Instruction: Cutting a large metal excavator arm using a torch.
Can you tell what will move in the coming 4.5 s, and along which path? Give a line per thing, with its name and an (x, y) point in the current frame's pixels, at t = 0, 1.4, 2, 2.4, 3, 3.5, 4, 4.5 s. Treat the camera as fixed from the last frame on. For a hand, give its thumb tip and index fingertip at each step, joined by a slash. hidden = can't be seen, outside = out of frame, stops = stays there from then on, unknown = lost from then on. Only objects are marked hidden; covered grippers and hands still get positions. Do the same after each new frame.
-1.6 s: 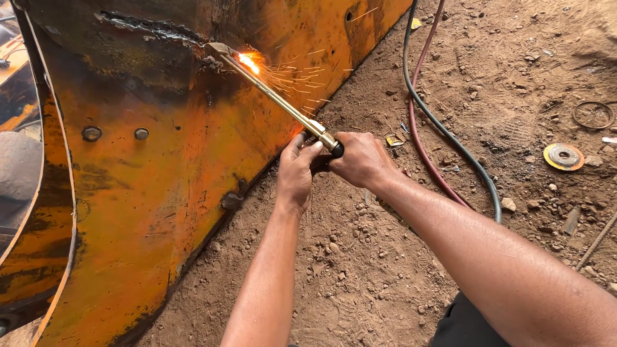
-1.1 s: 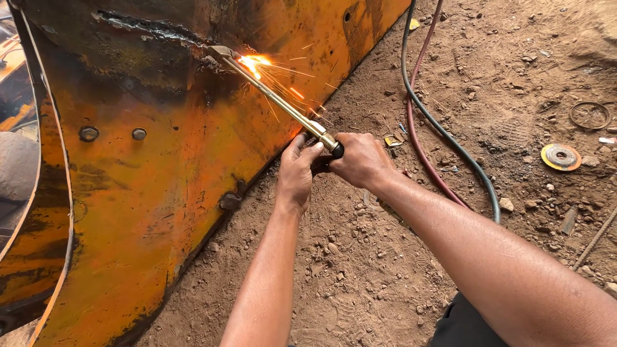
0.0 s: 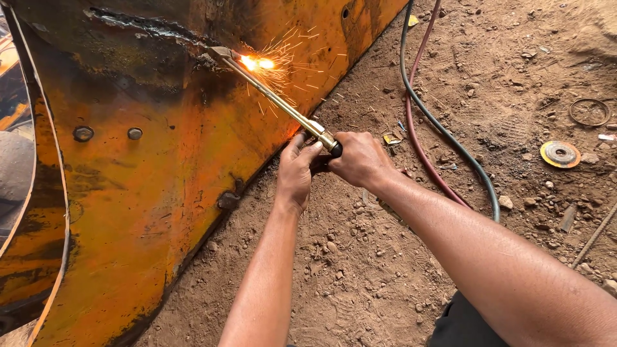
brass gas cutting torch with hoses: (314, 130) (313, 131) (316, 131) (313, 132) (320, 134) (314, 150) (306, 163) hidden
left hand: (317, 143)/(322, 133) (315, 144)/(320, 134) (318, 145)/(322, 134) (313, 146)/(317, 134) (326, 147)/(328, 139) (317, 158)/(319, 155) (300, 180)/(301, 161) outside
right hand: (322, 156)/(338, 158) (316, 161)/(336, 159) (314, 165)/(339, 160) (321, 162)/(333, 158) (332, 167)/(342, 155) (333, 182)/(338, 156) (333, 194)/(337, 161) unknown

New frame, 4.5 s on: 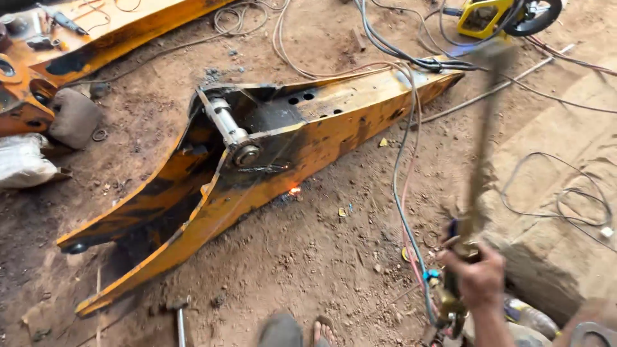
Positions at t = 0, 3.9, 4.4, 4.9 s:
brass gas cutting torch with hoses: (469, 227) outside (86, 53) (154, 105)
left hand: (233, 326)/(229, 323) outside unknown
right hand: (445, 257)/(454, 241) outside (100, 54)/(108, 64) (161, 96)/(164, 101)

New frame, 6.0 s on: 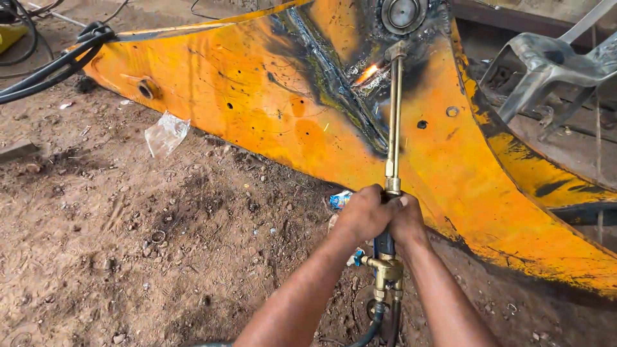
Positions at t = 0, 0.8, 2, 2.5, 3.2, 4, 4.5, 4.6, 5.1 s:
brass gas cutting torch with hoses: (392, 183) (400, 185) (399, 180) (417, 183) (437, 183) (393, 193) (401, 190) (407, 189) (419, 188)
left hand: (406, 203)/(381, 204) (399, 199)/(391, 193) (408, 194)/(390, 190) (374, 192)/(375, 194) (407, 250)/(412, 253) (379, 273)/(382, 267) (381, 272)/(389, 266) (385, 270)/(393, 269) (390, 248)/(391, 257)
right hand: (383, 201)/(378, 204) (394, 207)/(388, 202) (390, 207)/(383, 205) (395, 216)/(392, 201) (415, 214)/(413, 200) (381, 226)/(377, 213) (384, 223)/(382, 211) (389, 220)/(388, 208) (402, 218)/(401, 206)

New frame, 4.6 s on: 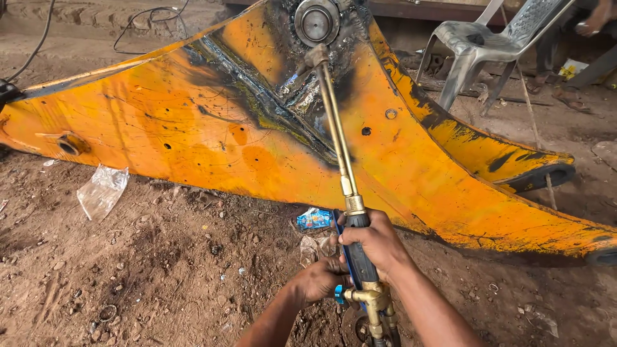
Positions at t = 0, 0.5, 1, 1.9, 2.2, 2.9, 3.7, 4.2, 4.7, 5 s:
left hand: (354, 287)/(361, 283) (350, 266)/(356, 273) (348, 286)/(357, 286) (363, 252)/(351, 230) (379, 269)/(357, 233) (371, 262)/(349, 222) (295, 201)/(280, 173) (180, 251)/(168, 220) (74, 282)/(67, 265) (277, 241)/(256, 218)
right hand: (342, 239)/(340, 226) (355, 233)/(352, 221) (351, 235)/(349, 223) (347, 227)/(344, 218) (348, 213)/(351, 222) (344, 214)/(346, 223) (343, 207)/(340, 212) (348, 209)/(345, 217) stops

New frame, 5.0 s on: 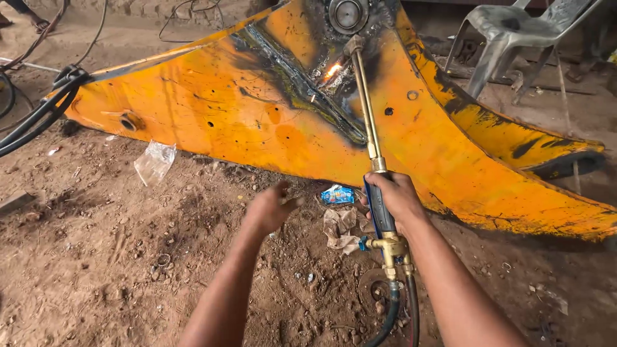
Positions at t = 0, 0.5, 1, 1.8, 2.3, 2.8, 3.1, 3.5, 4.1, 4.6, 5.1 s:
left hand: (304, 201)/(286, 183) (380, 209)/(369, 180) (380, 209)/(370, 177) (382, 210)/(371, 178) (383, 209)/(372, 177) (383, 209)/(372, 179) stops

